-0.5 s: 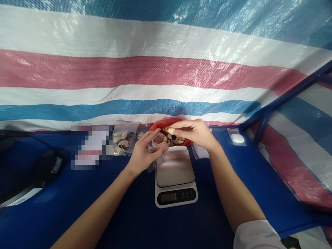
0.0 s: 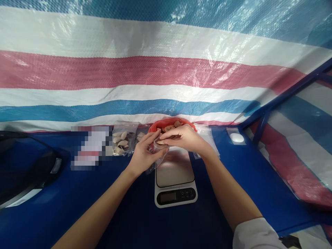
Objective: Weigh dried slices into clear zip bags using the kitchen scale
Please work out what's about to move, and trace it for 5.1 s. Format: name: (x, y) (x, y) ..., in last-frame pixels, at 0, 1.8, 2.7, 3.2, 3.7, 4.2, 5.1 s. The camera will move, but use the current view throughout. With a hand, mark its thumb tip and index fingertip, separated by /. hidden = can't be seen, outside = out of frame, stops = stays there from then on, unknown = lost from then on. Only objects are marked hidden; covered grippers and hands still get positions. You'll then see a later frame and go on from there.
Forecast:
clear zip bag: (157, 151) (159, 147) (159, 150) (161, 146) (154, 143) stops
handful of dried brown slices: (166, 140) (161, 144) (158, 159) (161, 160) (153, 158) stops
left hand: (167, 149)/(163, 130) (168, 150)/(163, 127) (154, 134)/(156, 134) (168, 147)/(158, 125) (163, 140)/(156, 129) (162, 141)/(157, 131) (163, 143)/(160, 136)
right hand: (163, 143)/(158, 141) (168, 143)/(166, 145) (167, 143)/(164, 141) (171, 137)/(167, 134) (179, 141)/(177, 143) (178, 135)/(177, 136) (176, 135)/(173, 133)

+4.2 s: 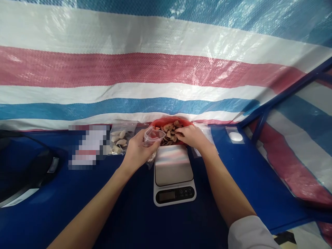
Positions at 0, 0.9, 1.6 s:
clear zip bag: (153, 142) (154, 143) (156, 149)
handful of dried brown slices: (177, 131) (178, 131) (168, 138)
left hand: (161, 140)/(156, 130) (162, 142)/(159, 135) (167, 147)/(165, 132)
right hand: (177, 134)/(176, 135) (175, 134)/(172, 132) (163, 144)/(156, 142)

